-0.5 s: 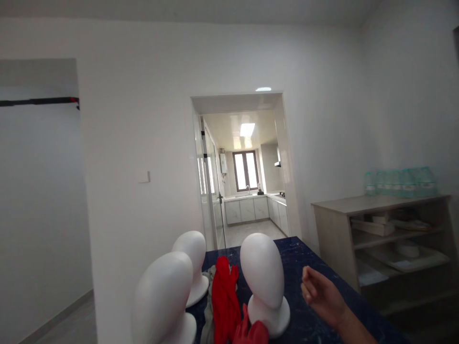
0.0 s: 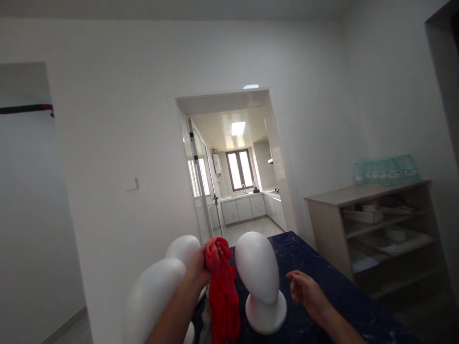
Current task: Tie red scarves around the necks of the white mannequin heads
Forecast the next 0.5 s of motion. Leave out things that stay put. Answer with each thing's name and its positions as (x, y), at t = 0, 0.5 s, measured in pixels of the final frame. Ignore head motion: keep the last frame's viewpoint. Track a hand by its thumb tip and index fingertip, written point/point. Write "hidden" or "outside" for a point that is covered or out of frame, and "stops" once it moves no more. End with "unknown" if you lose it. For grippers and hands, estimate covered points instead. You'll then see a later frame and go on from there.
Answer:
red scarf: (219, 266) (217, 283)
left hand: (216, 241)/(218, 240) (221, 325)/(222, 294)
right hand: (291, 274)/(289, 278) (283, 285)/(283, 288)

